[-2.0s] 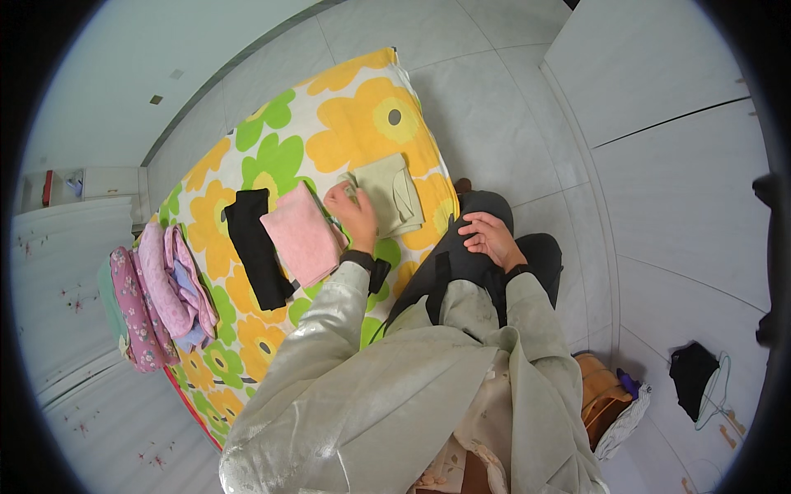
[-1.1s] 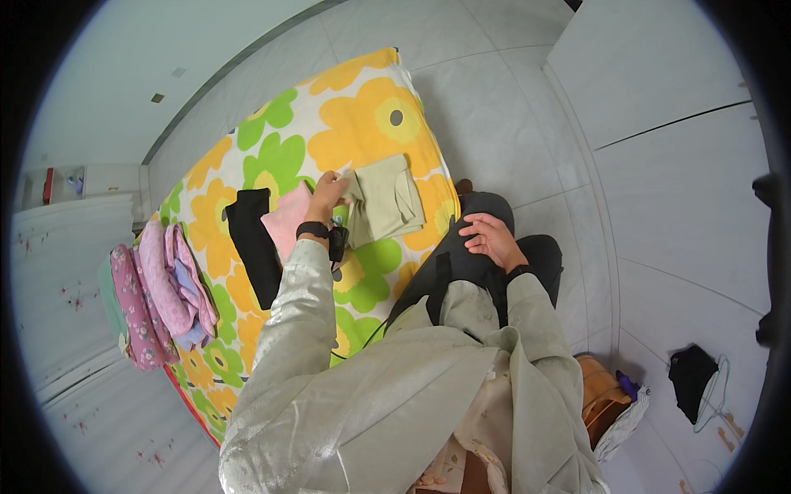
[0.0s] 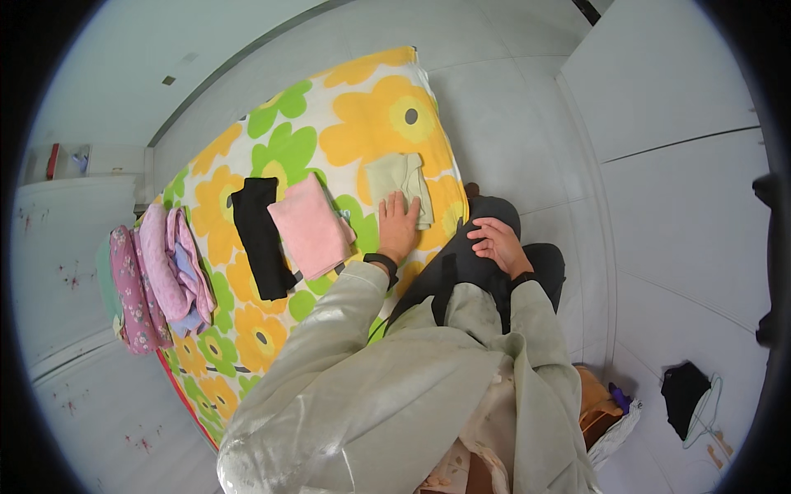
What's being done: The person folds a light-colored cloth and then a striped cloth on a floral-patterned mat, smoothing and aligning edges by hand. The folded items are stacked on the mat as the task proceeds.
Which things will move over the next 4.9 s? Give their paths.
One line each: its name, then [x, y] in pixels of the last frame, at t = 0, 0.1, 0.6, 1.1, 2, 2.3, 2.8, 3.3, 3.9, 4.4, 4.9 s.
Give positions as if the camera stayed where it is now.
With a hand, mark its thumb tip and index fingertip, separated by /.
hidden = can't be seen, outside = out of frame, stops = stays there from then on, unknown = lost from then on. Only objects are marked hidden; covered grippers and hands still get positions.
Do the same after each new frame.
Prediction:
pale green cloth: [397, 185] [395, 180] [300, 233] [307, 234] [299, 227] [270, 222] hidden hidden hidden hidden hidden
folded pink cloth: [310, 226] [310, 226] [310, 226] [310, 226] [322, 206] [290, 216] [323, 157] [389, 135] stops
green striped garment: hidden hidden hidden hidden hidden [331, 239] [331, 239] [331, 239] [314, 222] [316, 223] [300, 221]
left hand: [410, 224]/[415, 199] [406, 216]/[409, 193] [305, 257]/[311, 248] [318, 269]/[323, 265] [328, 260]/[310, 236] [282, 249]/[274, 243] [299, 206]/[312, 189] [361, 235]/[344, 220] [329, 258]/[316, 234] [339, 256]/[317, 233] [293, 239]/[280, 223]

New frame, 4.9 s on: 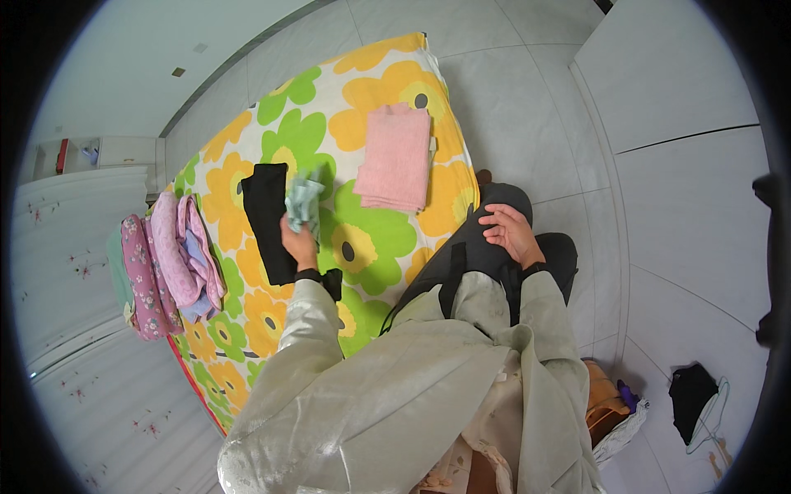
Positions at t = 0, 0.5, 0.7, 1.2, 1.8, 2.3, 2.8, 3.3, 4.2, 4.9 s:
green striped garment: hidden [376, 158] [395, 166] [383, 156] [366, 154] [330, 208] [326, 201] [329, 207] [328, 204] [334, 216]
left hand: [303, 224]/[290, 209] [366, 185]/[372, 179] [383, 206]/[374, 200] [425, 186]/[411, 160] [353, 169]/[360, 157] [326, 241]/[314, 235] [345, 217]/[332, 207] [307, 220]/[307, 217] [329, 219]/[327, 211] [322, 233]/[309, 228]

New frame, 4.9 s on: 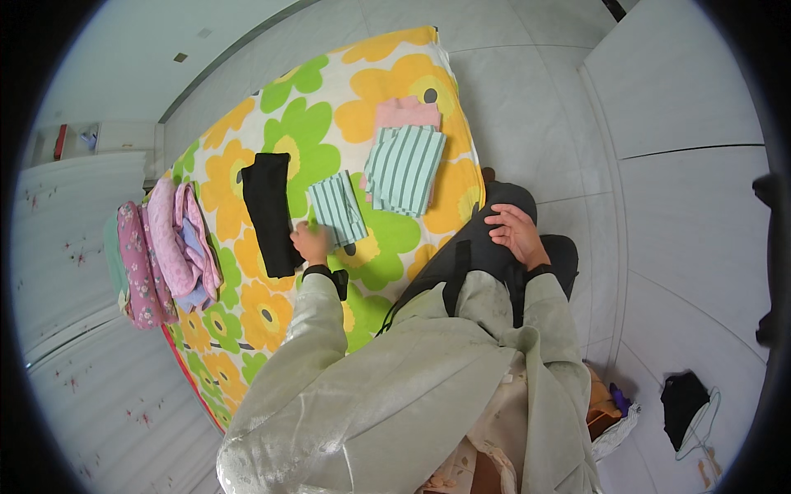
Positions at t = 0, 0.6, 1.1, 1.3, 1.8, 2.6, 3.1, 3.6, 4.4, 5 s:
green striped garment: [405, 169] [405, 158] [359, 152] [334, 170] [335, 207] stops
green striped garment: hidden hidden [406, 170] [406, 170] [406, 170] [404, 160] [401, 161] [342, 176] [334, 201] [328, 205]
left hand: [323, 225]/[309, 220] [426, 188]/[416, 165] [341, 170]/[346, 155] [309, 196]/[315, 181] [319, 227]/[319, 224] [432, 199]/[418, 173] [396, 184]/[396, 170] [319, 196]/[324, 179] [320, 225]/[306, 219] [405, 202]/[410, 178]

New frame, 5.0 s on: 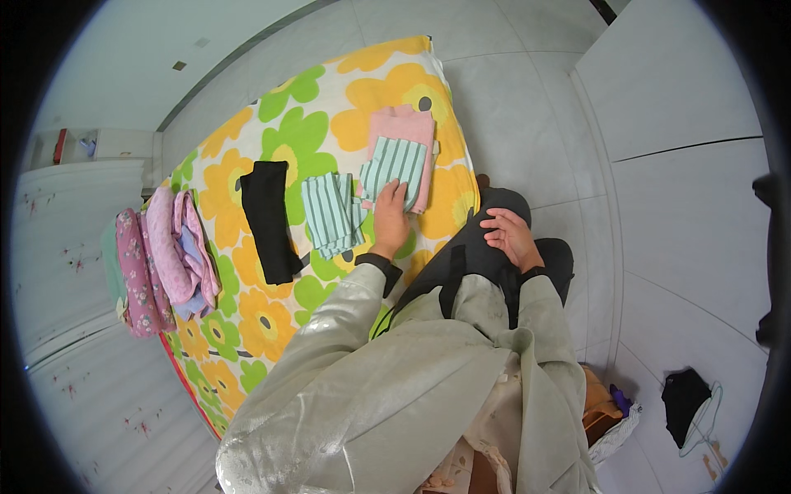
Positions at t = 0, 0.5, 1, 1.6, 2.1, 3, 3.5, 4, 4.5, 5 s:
green striped garment: hidden hidden hidden hidden hidden [401, 158] [393, 165] [463, 216] stops
green striped garment: [394, 169] [375, 168] [325, 222] [326, 218] [323, 201] hidden hidden hidden hidden hidden
left hand: [401, 208]/[405, 185] [352, 194]/[357, 180] [321, 255]/[325, 247] [320, 232]/[316, 231] [326, 217]/[314, 214] [415, 193]/[407, 180] [381, 176]/[378, 177] [430, 210]/[431, 207] [427, 212]/[426, 206] [455, 227]/[438, 183]

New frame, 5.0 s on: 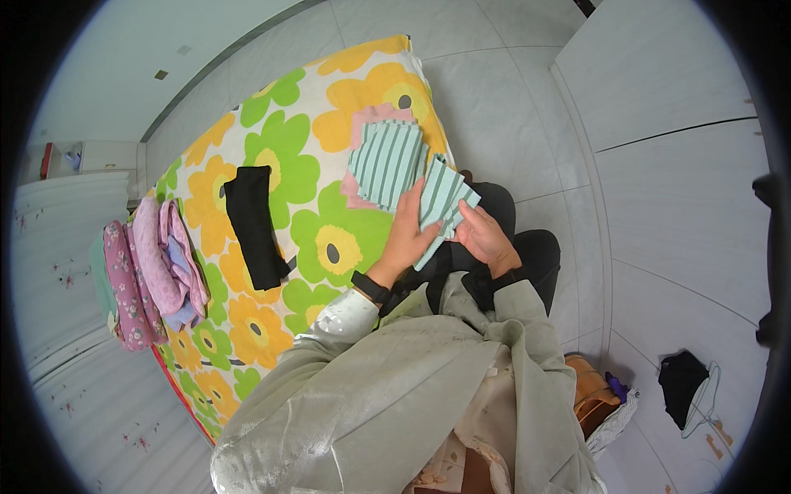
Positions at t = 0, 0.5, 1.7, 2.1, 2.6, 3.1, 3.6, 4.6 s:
green striped garment: [445, 205] [422, 208] [389, 194] [405, 196] [403, 193] [396, 194] [372, 194] [346, 186]
left hand: [439, 222]/[420, 179] [370, 194]/[387, 179] [283, 187]/[296, 174] [333, 196]/[324, 184] [428, 232]/[423, 205] [429, 222]/[437, 203] [241, 191]/[250, 174] [205, 170]/[216, 142]
right hand: [463, 200]/[441, 193] [477, 193]/[467, 178] [500, 196]/[498, 194] [486, 205]/[483, 204] [480, 198]/[476, 197] [465, 205]/[463, 205] [501, 193]/[499, 187] [453, 163]/[445, 155]

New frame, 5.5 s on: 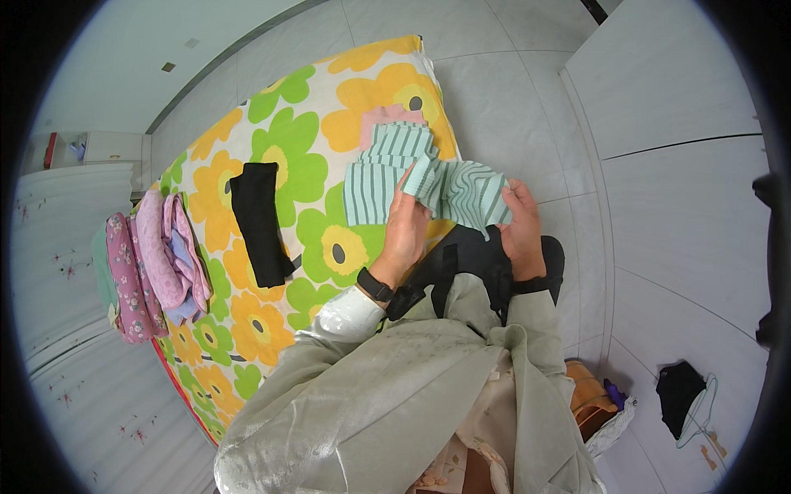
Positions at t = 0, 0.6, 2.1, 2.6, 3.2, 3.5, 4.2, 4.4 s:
green striped garment: [402, 193] [412, 194] [411, 193] [427, 191] [448, 199] [449, 199] [426, 204] [412, 161]
left hand: [415, 187]/[427, 167] [464, 213]/[473, 193] [454, 206]/[461, 189] [456, 223]/[456, 196] [371, 224]/[370, 228] [362, 217]/[370, 217] [311, 181]/[312, 173] [274, 177]/[278, 158]
right hand: [508, 189]/[501, 183] [494, 192]/[485, 188] [481, 209]/[484, 208] [508, 213]/[517, 206] [546, 216]/[555, 211] [551, 217]/[559, 213] [546, 193]/[552, 188] [545, 190]/[553, 186]

